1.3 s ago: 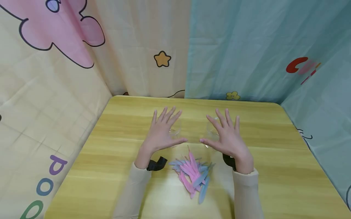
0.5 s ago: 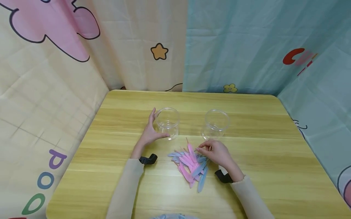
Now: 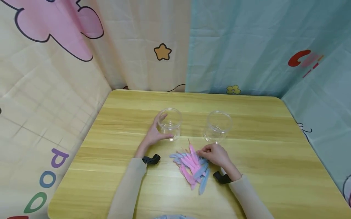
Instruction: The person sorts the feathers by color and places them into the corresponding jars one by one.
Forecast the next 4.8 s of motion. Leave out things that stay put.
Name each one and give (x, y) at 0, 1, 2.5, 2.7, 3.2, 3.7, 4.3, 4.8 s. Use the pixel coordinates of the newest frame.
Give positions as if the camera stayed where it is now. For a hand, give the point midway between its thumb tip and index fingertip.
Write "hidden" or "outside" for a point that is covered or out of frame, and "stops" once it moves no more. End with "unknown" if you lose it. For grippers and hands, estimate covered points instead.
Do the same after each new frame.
pink feather: (196, 159) (205, 154) (170, 127) stops
pink feather: hidden hidden hidden hidden (191, 160) (193, 153) (185, 119) (174, 118)
right hand: (198, 156) (213, 138) (187, 135) (186, 145) (182, 152) (185, 140) (191, 107) (180, 106)

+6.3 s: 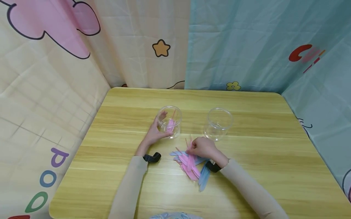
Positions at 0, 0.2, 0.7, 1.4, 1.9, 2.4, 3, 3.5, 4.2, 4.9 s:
pink feather: (191, 155) (191, 156) (188, 153) (195, 155) (191, 130) (177, 113) (173, 126) (173, 126) hidden hidden
right hand: (190, 154) (189, 154) (189, 156) (193, 152) (191, 119) (180, 102) (181, 116) (182, 149) (180, 156) (180, 154)

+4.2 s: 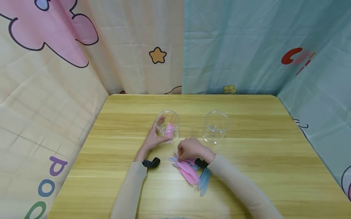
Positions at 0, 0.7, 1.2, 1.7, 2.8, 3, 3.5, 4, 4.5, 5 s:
pink feather: (190, 161) (189, 163) (186, 140) (174, 116) (170, 130) hidden hidden hidden hidden hidden
pink feather: (190, 154) (190, 154) (190, 154) (190, 154) (190, 154) (191, 154) (191, 151) (194, 152) (185, 123) (172, 118)
right hand: (179, 160) (179, 158) (179, 131) (177, 105) (183, 142) (184, 145) (183, 149) (184, 147) (183, 114) (170, 108)

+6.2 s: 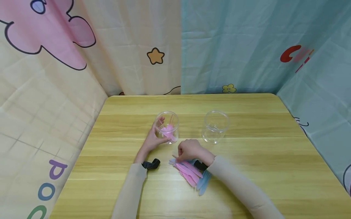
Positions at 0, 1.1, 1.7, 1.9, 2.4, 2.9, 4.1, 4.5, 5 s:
pink feather: (191, 168) (193, 164) (179, 123) (176, 117) (171, 128) (169, 130) hidden hidden hidden
pink feather: hidden (188, 172) (188, 172) (188, 172) (188, 172) (188, 172) (188, 173) (188, 167) (177, 136)
right hand: (178, 160) (179, 154) (181, 108) (181, 103) (171, 113) (173, 137) (174, 168) (174, 160) (173, 124)

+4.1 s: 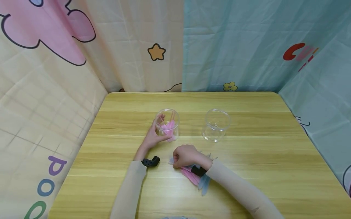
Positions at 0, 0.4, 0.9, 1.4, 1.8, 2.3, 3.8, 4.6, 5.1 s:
pink feather: (188, 171) (188, 166) (178, 134) (171, 120) (169, 128) hidden hidden hidden hidden
pink feather: hidden (195, 175) (195, 175) (195, 175) (195, 175) (195, 175) (197, 174) (176, 120) (171, 126)
right hand: (174, 166) (174, 159) (174, 122) (171, 109) (172, 116) (187, 139) (187, 167) (179, 108) (171, 114)

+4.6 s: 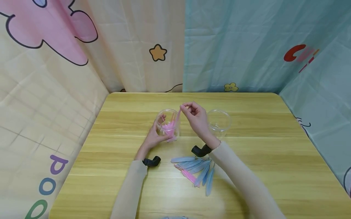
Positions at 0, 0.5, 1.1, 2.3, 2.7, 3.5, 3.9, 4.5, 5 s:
pink feather: (177, 120) (172, 125) (171, 128) hidden hidden hidden hidden hidden hidden
pink feather: (189, 176) (189, 176) (189, 176) (187, 169) (178, 138) (173, 126) (170, 130) hidden hidden
right hand: (180, 108) (172, 114) (182, 167) (181, 157) (179, 126) (171, 115) (175, 138) (181, 175) (180, 174)

